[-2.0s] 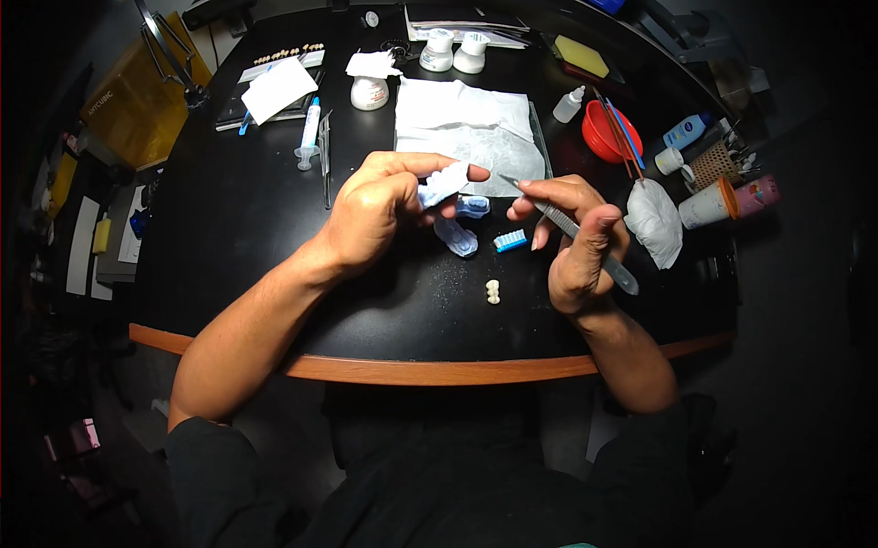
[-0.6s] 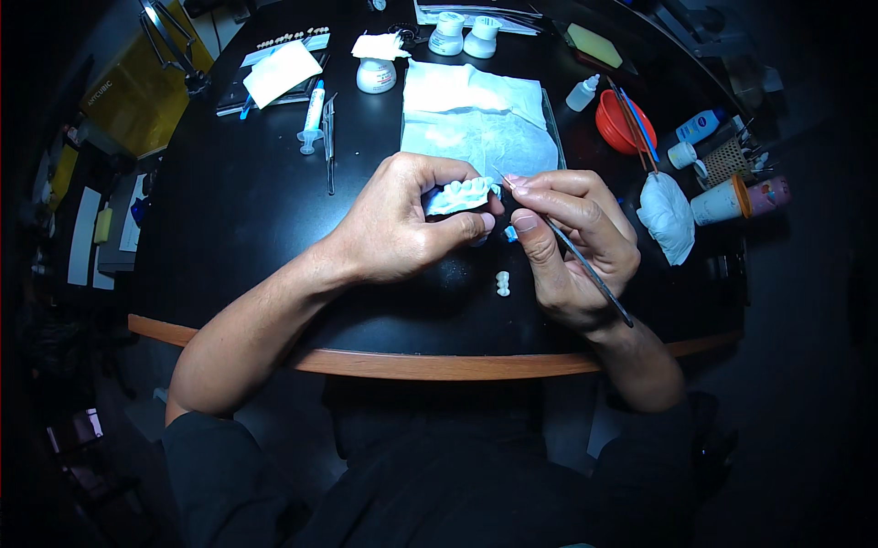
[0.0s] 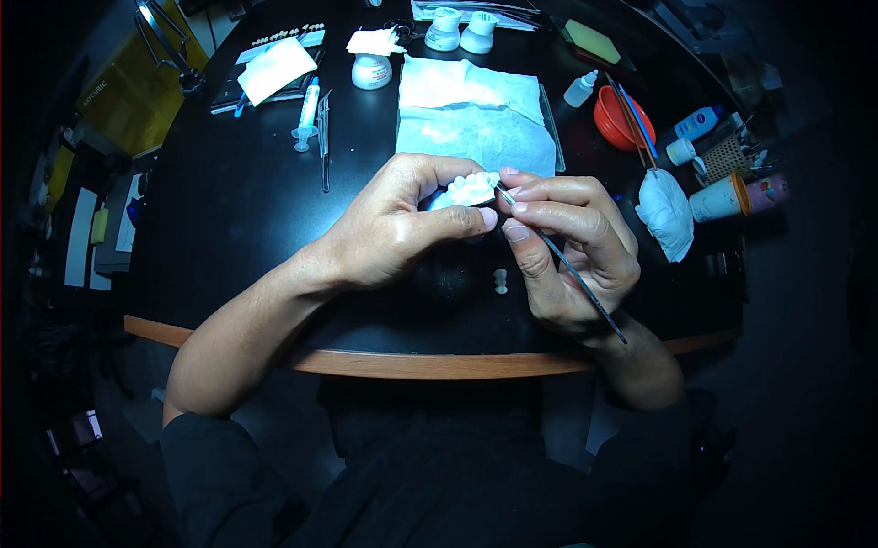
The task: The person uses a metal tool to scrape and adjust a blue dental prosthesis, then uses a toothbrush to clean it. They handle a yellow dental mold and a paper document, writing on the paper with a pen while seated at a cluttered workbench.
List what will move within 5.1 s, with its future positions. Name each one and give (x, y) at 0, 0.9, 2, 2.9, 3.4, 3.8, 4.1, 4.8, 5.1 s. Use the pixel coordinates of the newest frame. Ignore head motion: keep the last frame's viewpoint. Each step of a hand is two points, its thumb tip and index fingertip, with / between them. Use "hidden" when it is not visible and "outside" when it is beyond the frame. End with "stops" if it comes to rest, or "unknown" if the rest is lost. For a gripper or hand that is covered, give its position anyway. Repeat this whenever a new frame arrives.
blue partial dental model: (465, 190) (479, 201) (477, 215) (469, 214) stops
left hand: (483, 227)/(501, 208) (497, 232)/(512, 199) (500, 246)/(518, 224) (471, 247)/(500, 217) (462, 237)/(495, 218) (461, 235)/(492, 210) stops
right hand: (506, 224)/(519, 205) (525, 227)/(537, 205) (516, 234)/(537, 226) (511, 238)/(527, 228) (509, 244)/(520, 233) stops

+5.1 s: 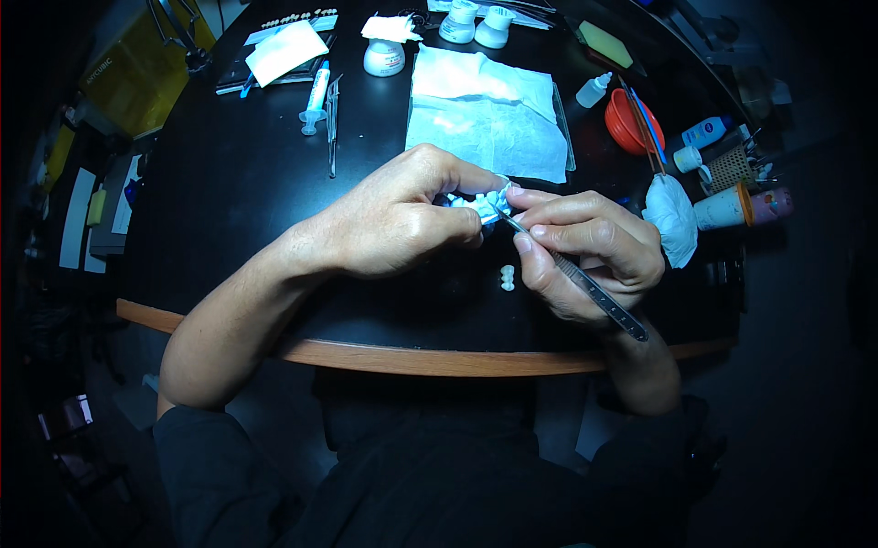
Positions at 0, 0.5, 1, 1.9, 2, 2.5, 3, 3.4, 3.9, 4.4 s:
blue partial dental model: (480, 205) (481, 203) (480, 201) (483, 204) (483, 204) (486, 197) (472, 161) (451, 158) (423, 181) (402, 189)
metal scalpel: (571, 269) (572, 265) (567, 269) (572, 268) (569, 271) (587, 261) (600, 211) (563, 219) (523, 229) (521, 224)
left hand: (470, 228)/(503, 204) (472, 225)/(510, 195) (468, 226)/(513, 193) (470, 229)/(511, 195) (471, 232)/(512, 197) (485, 222)/(515, 187) (472, 171)/(482, 151) (456, 182)/(450, 149) (436, 203)/(426, 170) (416, 204)/(412, 175)
right hand: (521, 241)/(531, 231) (524, 240)/(535, 232) (518, 243)/(529, 232) (525, 246)/(538, 234) (525, 244)/(537, 235) (545, 231)/(559, 223) (582, 217)/(571, 201) (552, 242)/(535, 232) (551, 246)/(553, 231) (541, 243)/(553, 227)

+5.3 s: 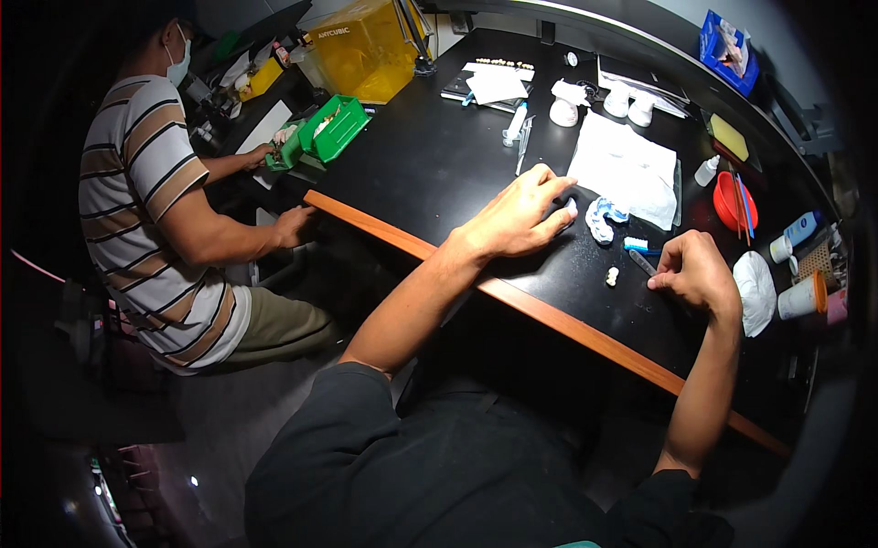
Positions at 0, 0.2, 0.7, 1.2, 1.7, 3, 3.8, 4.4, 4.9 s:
metal scalpel: (650, 270) (652, 270) (649, 273) (649, 273) (649, 274) (648, 272) (650, 275) (651, 280) (661, 288)
left hand: (572, 215)/(574, 182) (574, 216)/(577, 182) (574, 217)/(576, 186) (572, 215)/(575, 185) (570, 214)/(576, 185) (570, 217)/(575, 186) (573, 217)/(580, 184) (326, 129)/(313, 114) (334, 144)/(300, 130)
right hand: (655, 286)/(668, 276) (656, 287)/(669, 277) (656, 287)/(668, 277) (656, 288)/(667, 277) (655, 287)/(667, 278) (655, 286)/(667, 277) (656, 289)/(668, 280) (657, 293)/(668, 283) (666, 301)/(675, 288)

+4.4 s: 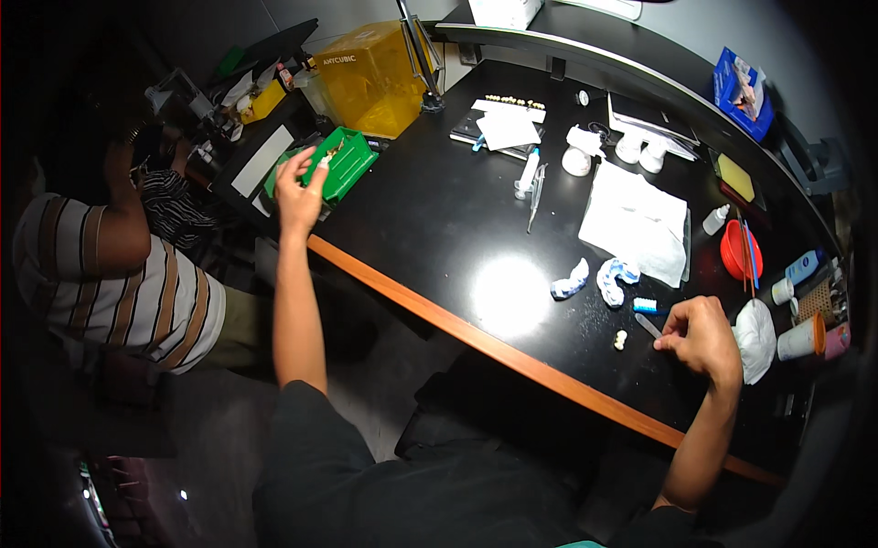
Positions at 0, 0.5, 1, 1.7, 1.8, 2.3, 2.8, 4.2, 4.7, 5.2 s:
green plastic bin: (342, 160) (340, 163) (316, 142) (572, 43) (587, 31) (593, 11) (585, 26) (571, 22) stops
green plastic bin: hidden (346, 169) (346, 169) (346, 169) (346, 169) (346, 169) (346, 169) (357, 173) (326, 141) (406, 117)
left hand: (328, 167)/(314, 150) (335, 178)/(301, 160) (304, 154)/(286, 140) (555, 29)/outside (585, 21)/outside (595, 21)/outside (595, 54)/(529, 9) (363, 192)/(326, 171) (320, 154)/(310, 150) (400, 145)/(350, 105)

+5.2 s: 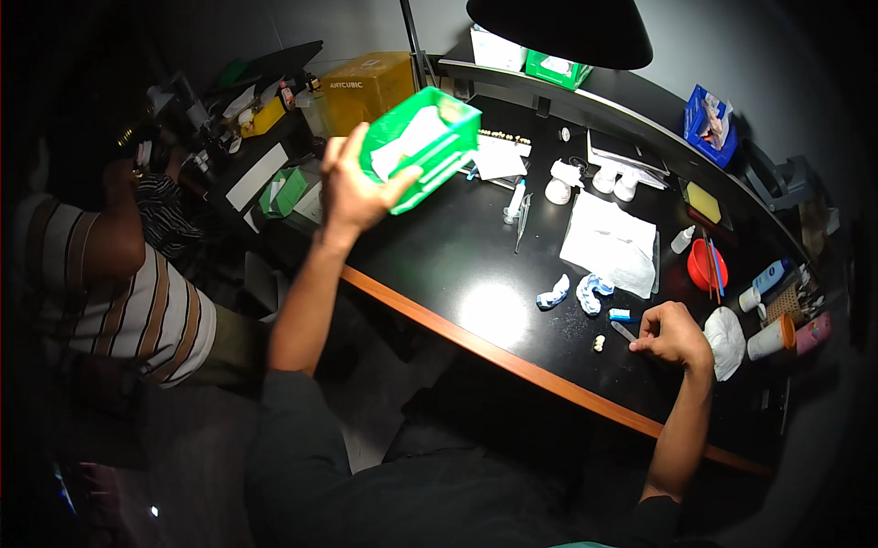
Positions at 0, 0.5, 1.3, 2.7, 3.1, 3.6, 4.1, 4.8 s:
green plastic bin: (418, 147) (571, 142) (641, 80) (637, 90) stops
left hand: (407, 171)/(364, 131) (560, 172)/(518, 104) (655, 99)/(595, 53) (548, 206)/(524, 224) (538, 191)/(517, 208) (535, 192)/(514, 209) (580, 233)/(550, 234) (578, 225)/(563, 227)
right hand: (633, 349)/(648, 341) (631, 348)/(647, 340) (621, 349)/(640, 345) (623, 319)/(646, 325) (609, 301)/(624, 312) (614, 299)/(628, 309) (666, 185)/(672, 183) (635, 96)/(644, 84)

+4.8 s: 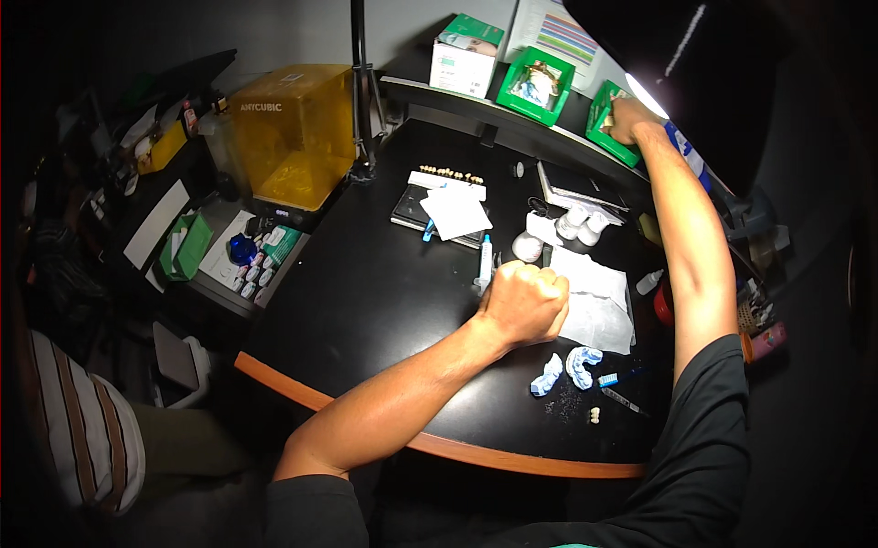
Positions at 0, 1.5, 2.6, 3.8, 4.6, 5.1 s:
yellow dental mold: hidden hidden (593, 341) (550, 291) (553, 279) (560, 276)
small white dental bridge: (594, 414) (594, 414) (594, 414) (591, 408) (563, 381) (556, 384)
left hand: (563, 294)/(546, 298) (556, 301)/(542, 302) (592, 361)/(591, 315) (565, 287)/(554, 268) (566, 280)/(555, 257) (572, 279)/(554, 251)
right hand: (605, 132)/(614, 119) (617, 101)/(623, 85) (586, 368)/(612, 320) (593, 413)/(593, 402) (572, 384)/(568, 372) (555, 386)/(563, 379)

